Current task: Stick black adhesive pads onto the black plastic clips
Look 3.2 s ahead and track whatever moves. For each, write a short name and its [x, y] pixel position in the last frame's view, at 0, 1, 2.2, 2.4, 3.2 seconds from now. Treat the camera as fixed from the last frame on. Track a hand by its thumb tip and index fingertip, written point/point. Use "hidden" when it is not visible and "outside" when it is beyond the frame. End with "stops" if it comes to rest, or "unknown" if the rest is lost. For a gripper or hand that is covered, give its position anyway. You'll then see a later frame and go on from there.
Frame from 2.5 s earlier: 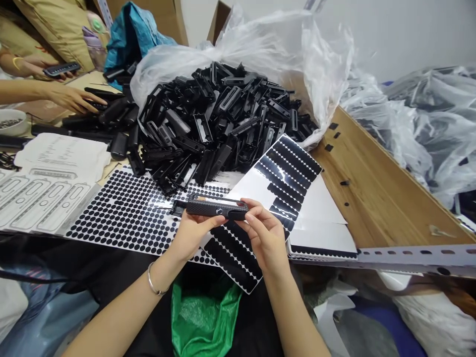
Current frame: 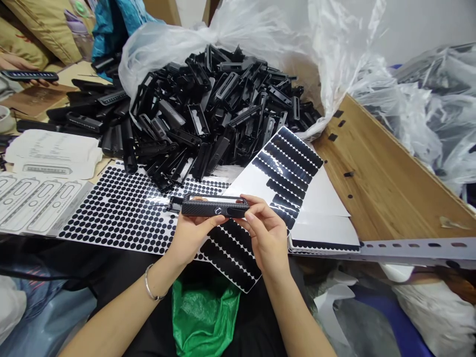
black plastic clip: [215, 206] [215, 207] [215, 208] [215, 208] [202, 198]
left hand: [225, 216]/[212, 206] [226, 217]/[209, 206] [225, 217]/[208, 205] [225, 217]/[210, 208] [212, 202]/[206, 197]
right hand: [246, 209]/[247, 219] [246, 210]/[247, 219] [245, 211]/[247, 219] [243, 212]/[250, 223] [239, 217]/[231, 201]

